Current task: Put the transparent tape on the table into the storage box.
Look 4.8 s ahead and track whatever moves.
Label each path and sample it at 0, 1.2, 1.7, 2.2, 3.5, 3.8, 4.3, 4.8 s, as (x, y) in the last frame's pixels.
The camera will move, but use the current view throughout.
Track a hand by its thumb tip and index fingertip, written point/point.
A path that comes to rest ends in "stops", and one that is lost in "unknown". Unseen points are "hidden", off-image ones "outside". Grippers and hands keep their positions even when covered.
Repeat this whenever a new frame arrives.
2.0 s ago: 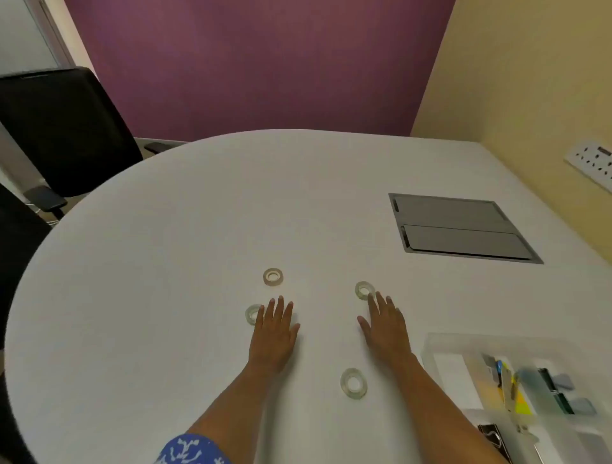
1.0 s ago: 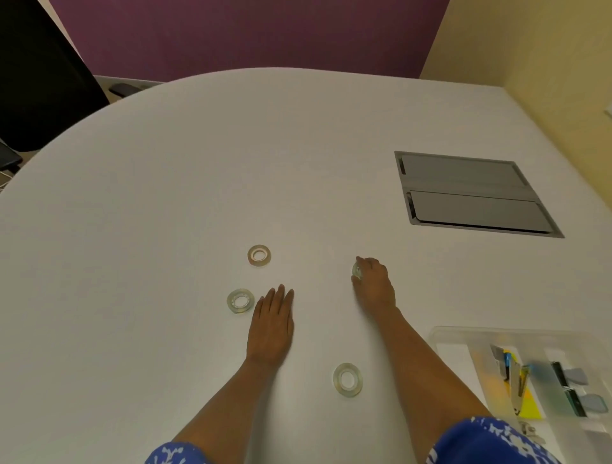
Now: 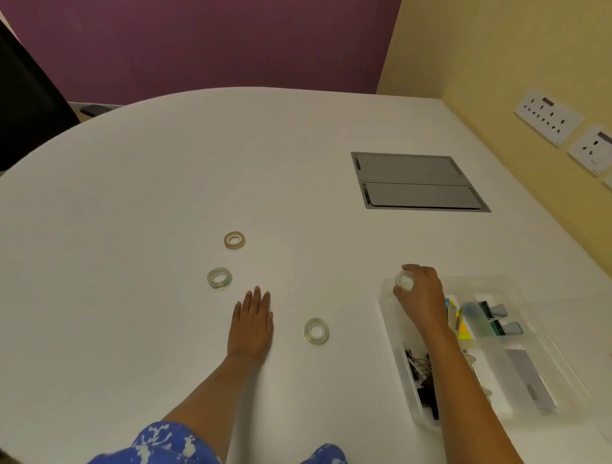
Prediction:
clear tape roll: (405, 280) (405, 302) (407, 303) stops
brownish clear tape roll: (234, 240) (234, 240) (234, 240) (234, 240) (266, 235) (320, 246) (400, 285) (400, 303)
left hand: (267, 310)/(264, 287) (267, 309)/(263, 286) (266, 310)/(263, 287) (266, 292)/(261, 270) (264, 284)/(261, 263) (260, 302)/(258, 280) (260, 313)/(255, 289) (260, 314)/(256, 291)
right hand: (398, 288)/(405, 267) (417, 313)/(408, 306) (363, 263)/(364, 255) (275, 241)/(274, 234) (262, 245)/(270, 224) (314, 257)/(322, 232) (392, 297)/(404, 274) (398, 313)/(403, 293)

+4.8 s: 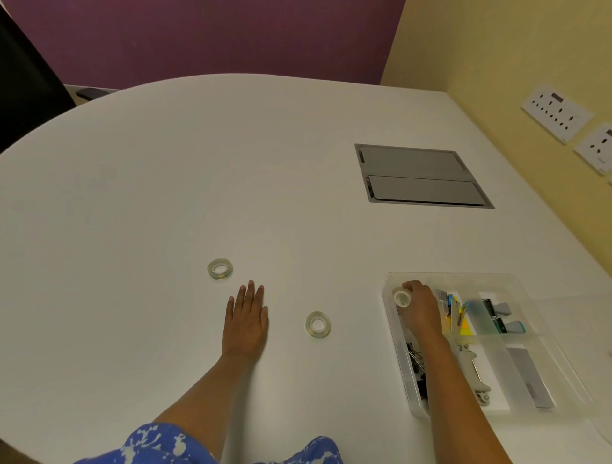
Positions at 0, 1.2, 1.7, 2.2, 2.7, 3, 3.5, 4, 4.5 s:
clear tape roll: (318, 324) (318, 324) (315, 325) (335, 305) (420, 303) (415, 316) (412, 319) (418, 323) (418, 323)
right hand: (401, 309)/(406, 289) (336, 289)/(338, 276) (298, 329)/(308, 301) (324, 309)/(327, 291) (407, 308)/(418, 296) (406, 326)/(415, 309) (419, 319)/(415, 309) (344, 267)/(342, 257) (234, 274)/(225, 258)

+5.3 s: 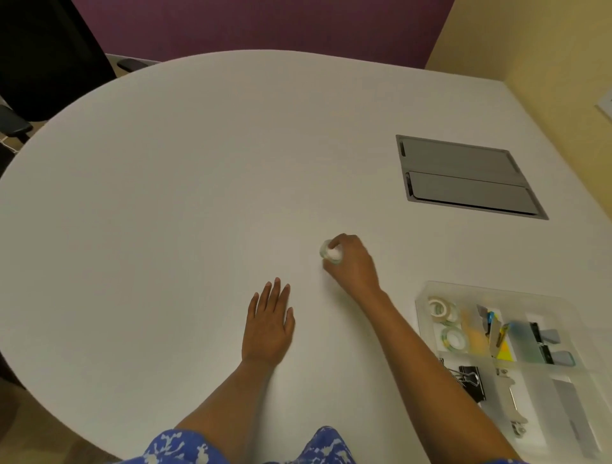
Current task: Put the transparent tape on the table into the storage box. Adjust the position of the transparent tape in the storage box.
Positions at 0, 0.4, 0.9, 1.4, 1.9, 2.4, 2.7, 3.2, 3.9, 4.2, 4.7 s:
clear tape roll: (332, 252) (424, 284) (450, 316) (451, 319) (458, 322) hidden hidden hidden (455, 319) (454, 322) (453, 314)
left hand: (287, 308)/(284, 282) (286, 308)/(283, 283) (286, 307)/(283, 281) (292, 310)/(289, 286) (396, 295)/(398, 278) (473, 322)/(472, 299) (468, 335)/(465, 307) (451, 323)/(451, 299) (443, 334)/(433, 313) (445, 334)/(433, 315) (443, 314)/(433, 291)
right hand: (331, 262)/(337, 248) (416, 296)/(428, 273) (446, 326)/(455, 304) (457, 326)/(458, 302) (483, 314)/(477, 297) (497, 314)/(487, 299) (498, 313)/(487, 298) (486, 311)/(475, 297) (462, 322)/(449, 316) (452, 332)/(455, 322) (464, 313)/(450, 308)

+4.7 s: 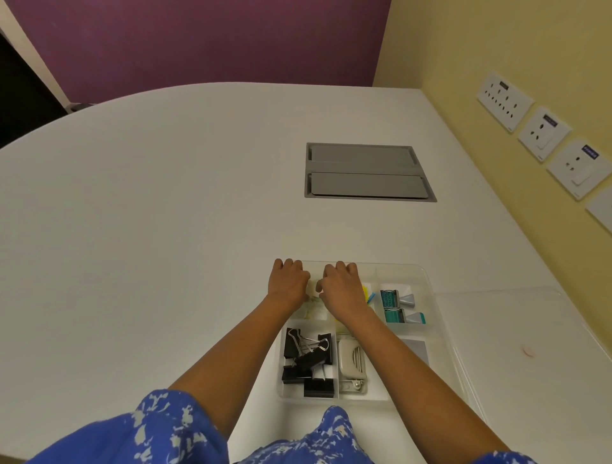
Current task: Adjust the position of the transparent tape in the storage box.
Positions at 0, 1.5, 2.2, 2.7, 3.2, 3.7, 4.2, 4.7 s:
left hand: (309, 290)/(305, 272) (308, 292)/(303, 271) (308, 292)/(301, 276) (307, 287)/(306, 276) (302, 297)/(296, 284) (293, 292)/(290, 286) (300, 292)/(294, 285) (294, 293)/(294, 283)
right hand: (327, 287)/(319, 285) (330, 291)/(323, 281) (320, 287)/(318, 278) (321, 287)/(316, 278) (326, 299)/(328, 295) (326, 287)/(325, 282) (323, 288)/(327, 282) (327, 293)/(326, 288)

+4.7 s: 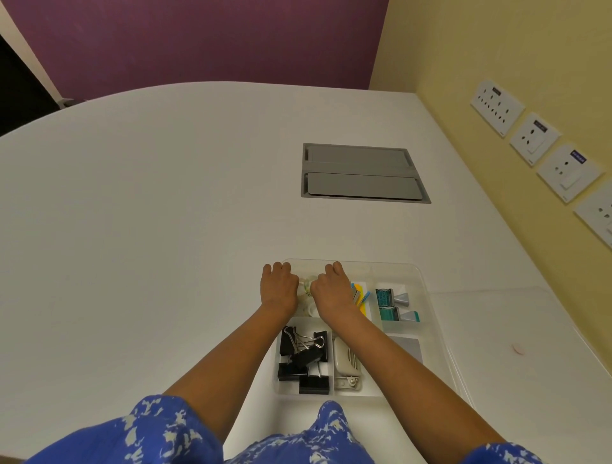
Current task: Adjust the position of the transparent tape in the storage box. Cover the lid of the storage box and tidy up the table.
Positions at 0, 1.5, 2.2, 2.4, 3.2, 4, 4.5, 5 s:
left hand: (290, 291)/(290, 281) (302, 284)/(298, 273) (302, 283)/(299, 271) (302, 281)/(301, 269) (287, 295)/(288, 285) (445, 318)/(440, 301) (473, 355)/(446, 326) (466, 320)/(442, 314)
right hand: (323, 291)/(322, 286) (316, 284)/(310, 273) (316, 284)/(308, 273) (318, 282)/(308, 269) (334, 296)/(335, 278) (497, 337)/(497, 318) (576, 359)/(582, 338) (578, 352)/(580, 336)

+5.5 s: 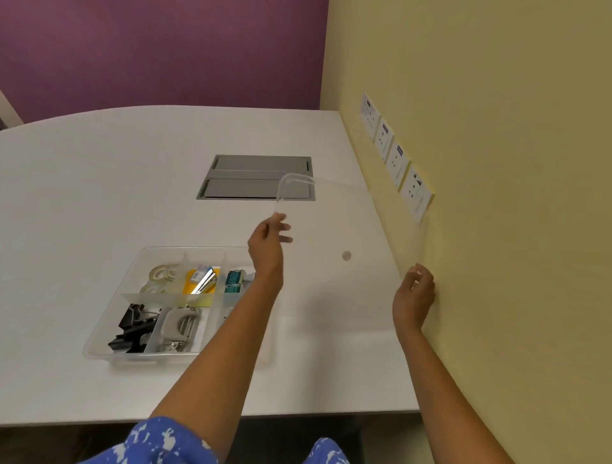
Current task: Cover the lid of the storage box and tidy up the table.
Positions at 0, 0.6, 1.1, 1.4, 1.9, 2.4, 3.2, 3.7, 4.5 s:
clear plastic storage box lid: (346, 255) (261, 250) (223, 289) (208, 299) (210, 305) (212, 305) (213, 307) (212, 307) (205, 296)
left hand: (275, 217)/(287, 219) (137, 207)/(170, 207) (131, 235)/(146, 222) (131, 245)/(135, 235) (139, 253)/(146, 244) (141, 248)/(147, 249) (147, 243)/(161, 257) (145, 244)/(151, 256) (120, 292)/(126, 300)
right hand: (415, 273)/(415, 269) (328, 251)/(338, 244) (281, 261)/(288, 243) (267, 267)/(277, 254) (267, 256)/(275, 257) (268, 247)/(275, 258) (271, 250)/(274, 256) (270, 248)/(273, 256) (265, 291)/(271, 297)

